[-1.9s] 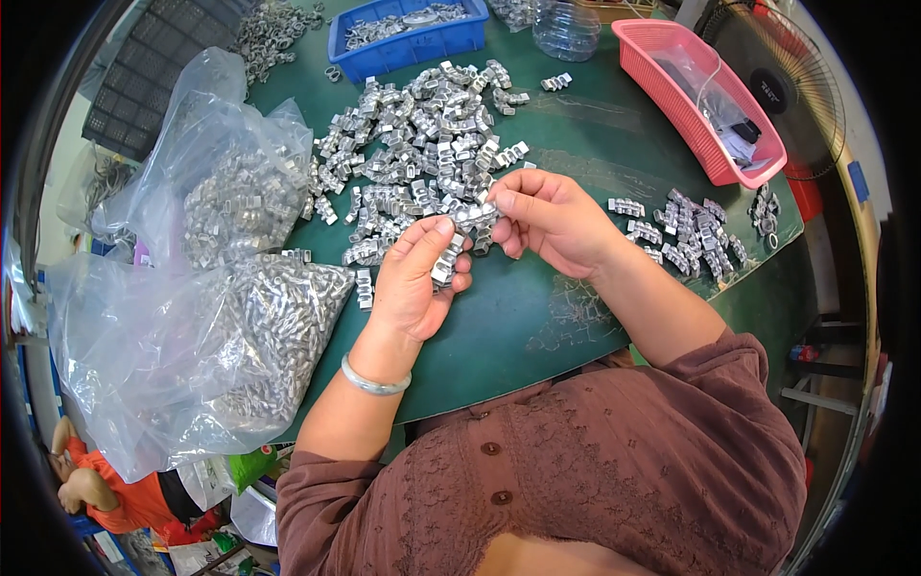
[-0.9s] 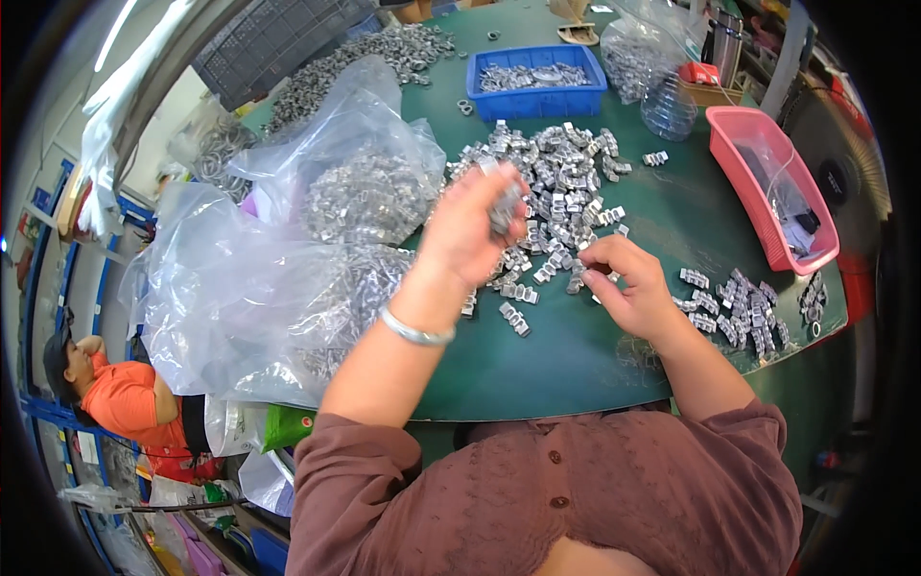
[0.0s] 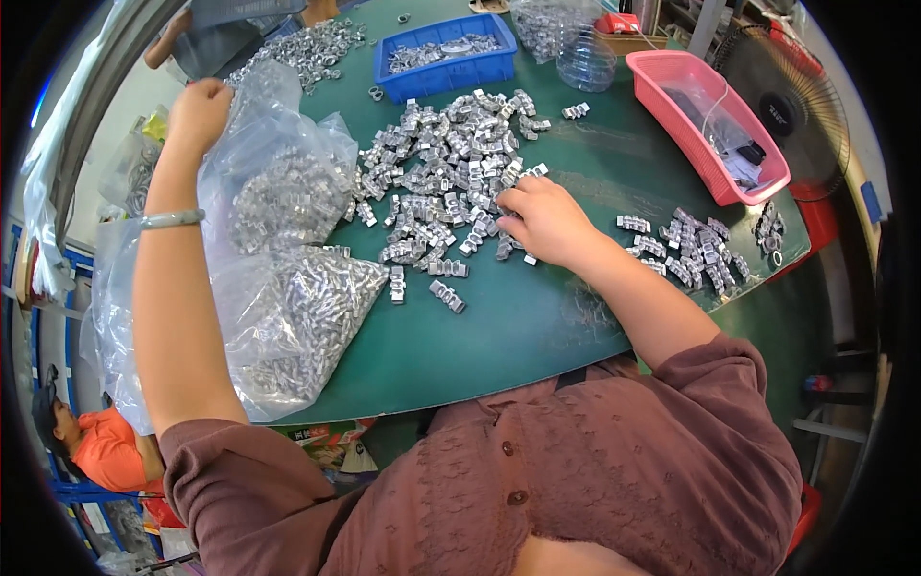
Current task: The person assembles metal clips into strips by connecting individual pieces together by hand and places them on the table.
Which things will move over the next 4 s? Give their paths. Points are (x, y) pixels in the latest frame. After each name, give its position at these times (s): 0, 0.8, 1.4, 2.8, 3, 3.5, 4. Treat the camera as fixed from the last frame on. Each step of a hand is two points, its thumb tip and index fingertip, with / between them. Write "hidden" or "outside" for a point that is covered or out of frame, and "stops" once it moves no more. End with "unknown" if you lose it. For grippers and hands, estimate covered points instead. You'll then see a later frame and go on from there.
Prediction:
silver metal clip strip: hidden (501, 221) (477, 222) (486, 226) stops
left hand: (229, 88)/(224, 88) (481, 235)/(491, 228) (477, 233)/(482, 230) (459, 235)/(471, 222) (463, 236)/(472, 221) (469, 239)/(475, 223) (460, 238)/(475, 226)
right hand: (512, 217)/(509, 208) (519, 200)/(502, 187) (503, 228)/(490, 213) (515, 217)/(502, 214) stops

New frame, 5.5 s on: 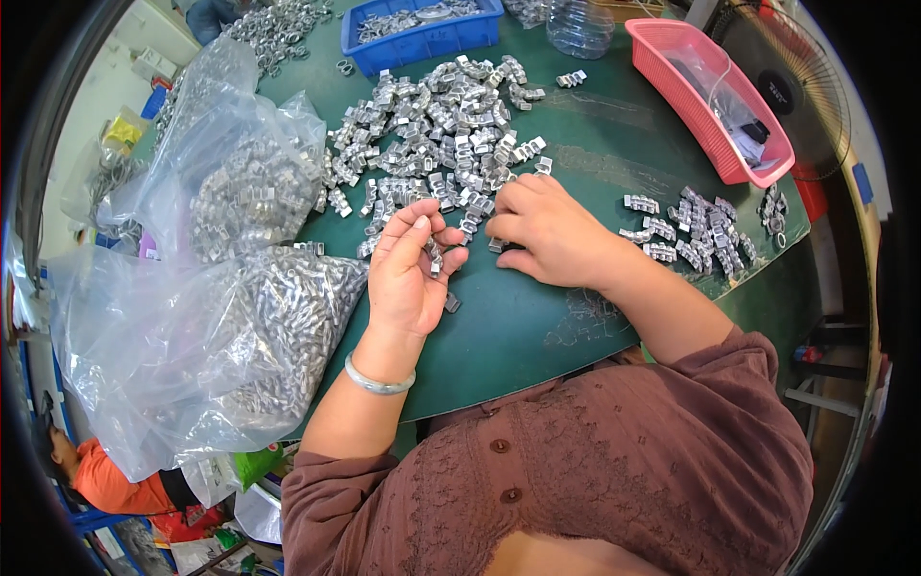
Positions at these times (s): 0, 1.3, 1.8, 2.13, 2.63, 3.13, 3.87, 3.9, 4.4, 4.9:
silver metal clip strip: (433, 258) (453, 277) (449, 280) (451, 281) (454, 284) (457, 288) (448, 274) stops
silver metal clip strip: hidden (486, 223) (650, 169) (653, 171) stops
silver metal clip strip: hidden hidden (525, 217) (525, 217) (503, 223) (478, 230) (473, 215) stops
left hand: (425, 220)/(431, 203) (448, 227)/(464, 235) (453, 229)/(469, 228) (456, 231)/(470, 229) (474, 240)/(480, 232) (469, 237)/(474, 245) (444, 226)/(456, 234) stops
right hand: (507, 255)/(506, 236) (506, 227)/(490, 212) (663, 172)/(664, 160) (610, 192)/(606, 172) (519, 225)/(520, 215) (487, 213)/(474, 209) (506, 214)/(490, 205) (507, 214)/(491, 205) unknown

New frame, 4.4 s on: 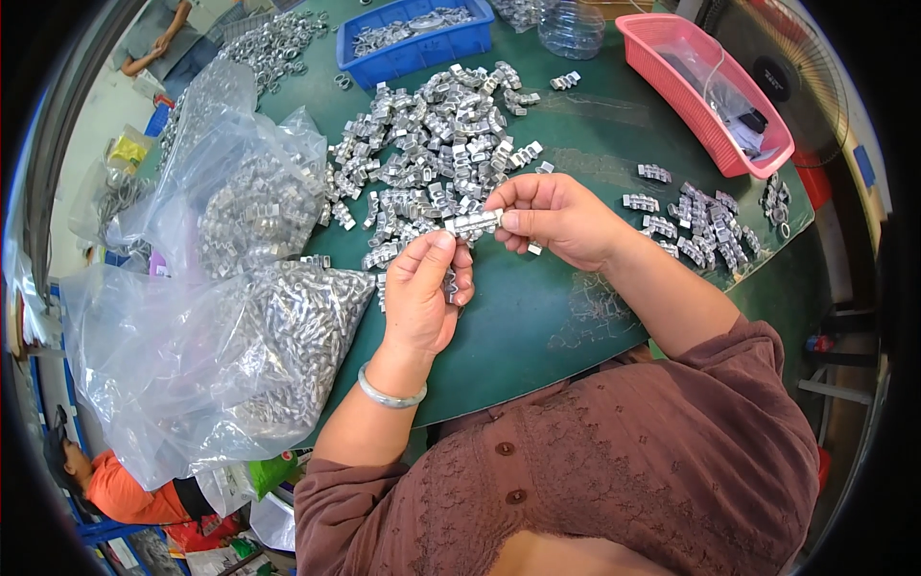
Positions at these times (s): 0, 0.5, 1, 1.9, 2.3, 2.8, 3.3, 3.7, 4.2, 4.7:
silver metal clip strip: (473, 223) (471, 228) (471, 232) (478, 236) (475, 232) (615, 161) (641, 183) stops
silver metal clip strip: (535, 246) (535, 246) (535, 246) (535, 246) (535, 246) (535, 246) (543, 232) (515, 244) (483, 235) (485, 234)
left hand: (442, 237)/(455, 240) (440, 232)/(455, 242) (442, 232)/(461, 244) (446, 234)/(462, 251) (443, 231)/(462, 249) (452, 237)/(474, 245) (461, 245)/(476, 247) (471, 245)/(482, 242) (449, 239)/(462, 241) (448, 239)/(462, 244)

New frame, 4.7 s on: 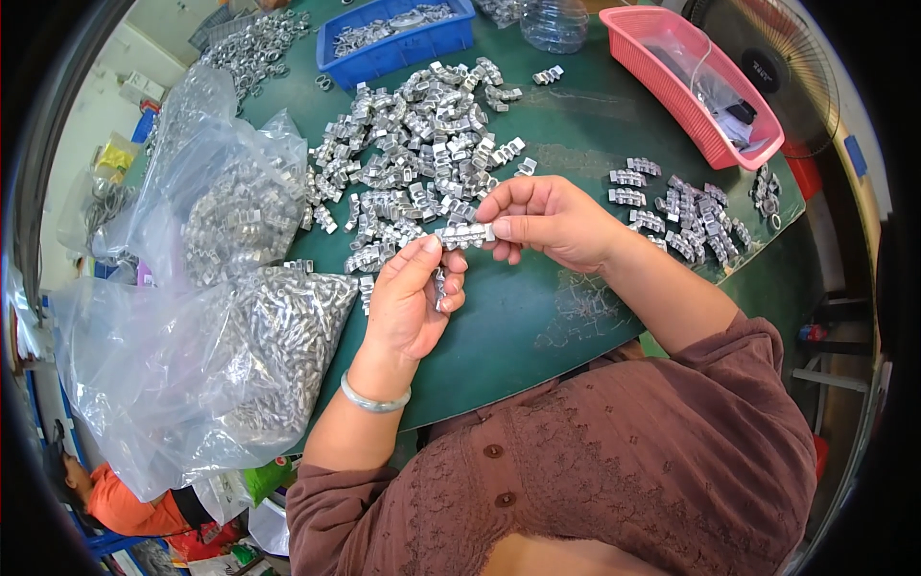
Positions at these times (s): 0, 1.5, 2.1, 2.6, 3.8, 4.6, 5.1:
silver metal clip strip: hidden hidden hidden hidden (457, 228) (448, 224) (419, 248)
left hand: (429, 240)/(444, 245) (439, 243)/(454, 216) (423, 246)/(440, 234) (441, 255)/(451, 233) (425, 238)/(439, 242) (420, 238)/(437, 208) (397, 234)/(428, 223)
right hand: (499, 225)/(484, 220) (499, 244)/(483, 227) (489, 170)/(487, 147) (485, 165)/(482, 148) (484, 207)/(471, 209) (485, 230)/(470, 208) (517, 193)/(510, 176)

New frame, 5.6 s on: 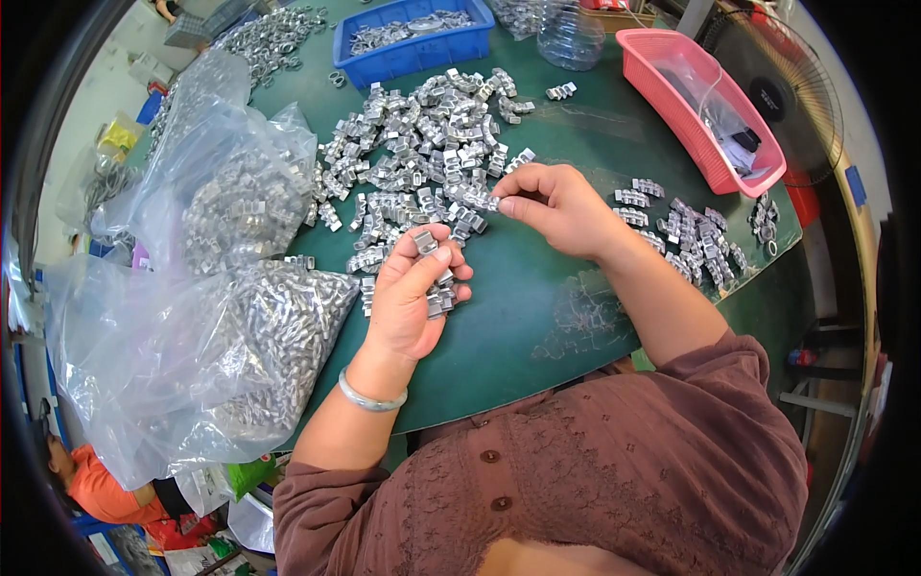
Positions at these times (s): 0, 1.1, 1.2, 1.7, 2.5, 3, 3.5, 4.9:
silver metal clip strip: (473, 197) (455, 234) (454, 236) (472, 272) (465, 227) (463, 227) (462, 227) (465, 175)
left hand: (441, 249)/(443, 228) (437, 247)/(448, 216) (434, 245)/(447, 216) (463, 258)/(465, 253) (433, 242)/(441, 232) (429, 243)/(440, 231) (430, 243)/(440, 229) (412, 235)/(426, 211)
right hand: (504, 207)/(498, 201) (490, 246)/(483, 224) (490, 254)/(480, 225) (482, 242)/(468, 241) (496, 209)/(483, 201) (493, 216)/(484, 203) (492, 218)/(485, 209) (497, 167)/(491, 149)

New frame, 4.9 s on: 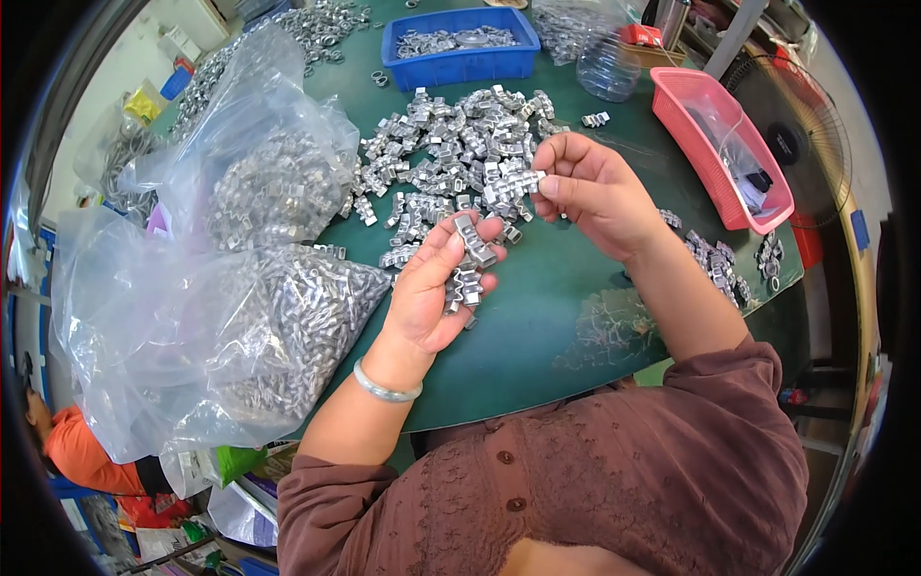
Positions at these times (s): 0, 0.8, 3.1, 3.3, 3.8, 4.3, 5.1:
silver metal clip strip: (515, 186) (512, 209) hidden (500, 215) (495, 216) (492, 215) hidden
left hand: (455, 236)/(470, 216) (440, 227)/(465, 230) (439, 231)/(469, 230) (437, 231)/(468, 230) (433, 228)/(463, 233) (433, 226)/(462, 232) (467, 250)/(467, 238)
right hand: (546, 182)/(541, 165) (543, 206)/(539, 193) unknown

